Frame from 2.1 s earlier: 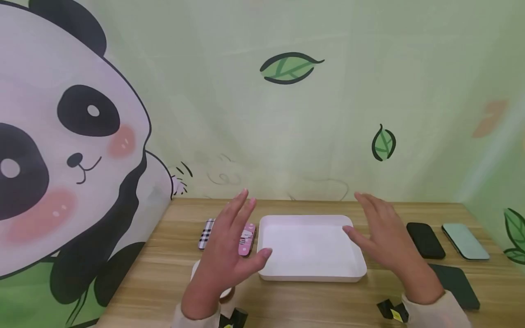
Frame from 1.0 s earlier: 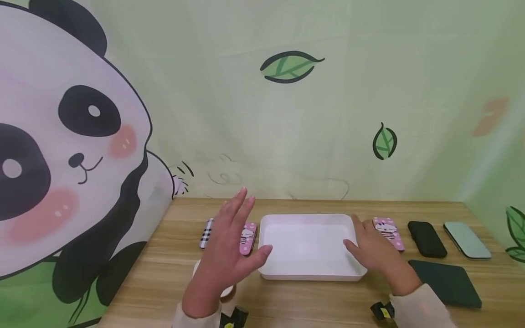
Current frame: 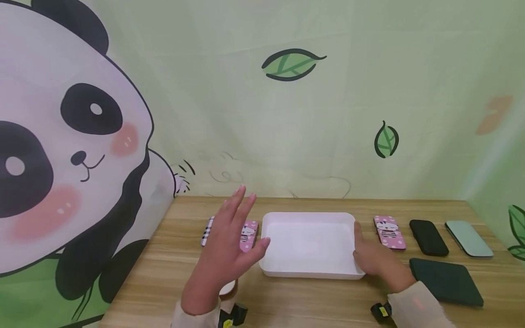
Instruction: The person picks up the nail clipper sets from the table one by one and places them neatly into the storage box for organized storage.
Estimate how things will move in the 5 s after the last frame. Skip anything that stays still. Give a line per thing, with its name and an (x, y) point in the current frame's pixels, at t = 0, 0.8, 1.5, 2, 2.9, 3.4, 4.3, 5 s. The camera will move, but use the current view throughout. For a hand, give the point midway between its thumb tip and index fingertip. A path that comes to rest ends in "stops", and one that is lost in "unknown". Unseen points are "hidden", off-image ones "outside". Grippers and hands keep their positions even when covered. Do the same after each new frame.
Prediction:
left hand: (259, 214) (261, 216) (258, 218) (248, 220) (232, 242) (232, 252) (227, 271) (227, 270)

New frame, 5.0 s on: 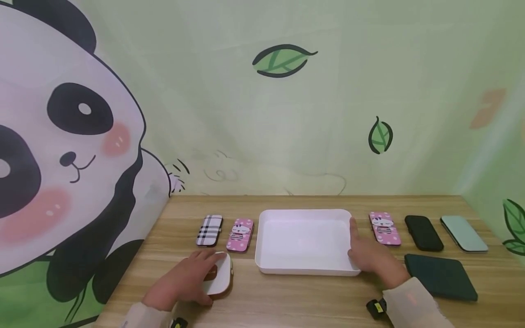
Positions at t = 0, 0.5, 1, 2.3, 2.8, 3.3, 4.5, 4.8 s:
white and brown square case: (211, 275) (211, 276) (211, 274) (230, 246) (244, 237) (260, 230) (280, 231) (281, 233)
left hand: (222, 269) (222, 269) (223, 269) (237, 241) (250, 233) (266, 226) (284, 228) (284, 229)

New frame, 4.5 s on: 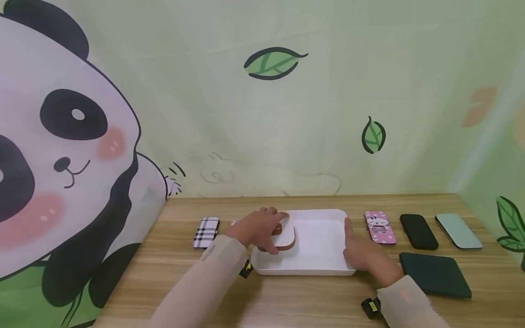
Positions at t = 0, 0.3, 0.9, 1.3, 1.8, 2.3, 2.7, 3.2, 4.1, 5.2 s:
left hand: (280, 229) (280, 230) (281, 232) (281, 233) (281, 234) (280, 233) (279, 234) (275, 231) (255, 223) (241, 232)

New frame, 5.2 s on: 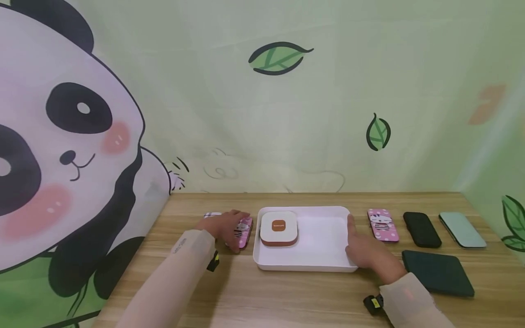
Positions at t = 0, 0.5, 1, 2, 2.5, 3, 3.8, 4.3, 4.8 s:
pink cartoon nail clipper case: (240, 231) (241, 231) (241, 231) (244, 219) (251, 214) (262, 210) (292, 208) (310, 216) (324, 221)
left hand: (244, 228) (246, 228) (244, 229) (247, 216) (254, 212) (265, 208) (291, 207) (309, 215) (321, 220)

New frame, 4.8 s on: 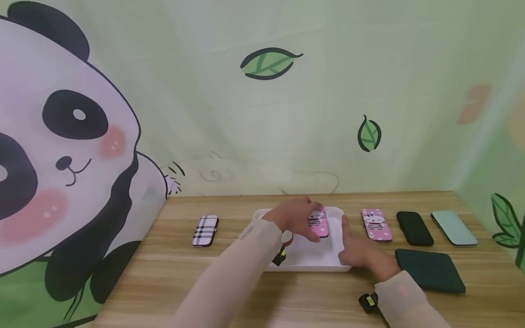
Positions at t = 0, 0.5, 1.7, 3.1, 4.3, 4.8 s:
pink cartoon nail clipper case: (317, 221) (326, 228) (332, 233) stops
left hand: (315, 220) (322, 226) (327, 232) (327, 232) (323, 225) (312, 215)

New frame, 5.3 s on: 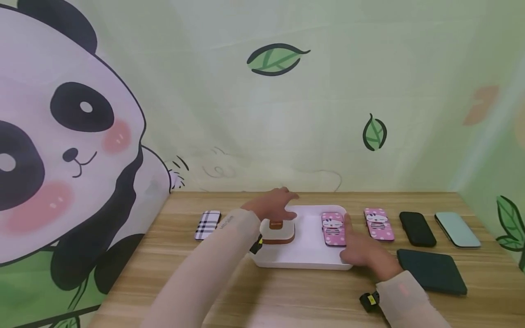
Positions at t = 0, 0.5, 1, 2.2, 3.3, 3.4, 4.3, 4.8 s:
black and white plaid case: (208, 225) hidden hidden (209, 225) (210, 227) (211, 227) (222, 216) (234, 212)
left hand: (293, 205) (263, 200) (245, 204) (215, 221) (217, 222) (217, 222) (229, 212) (240, 209)

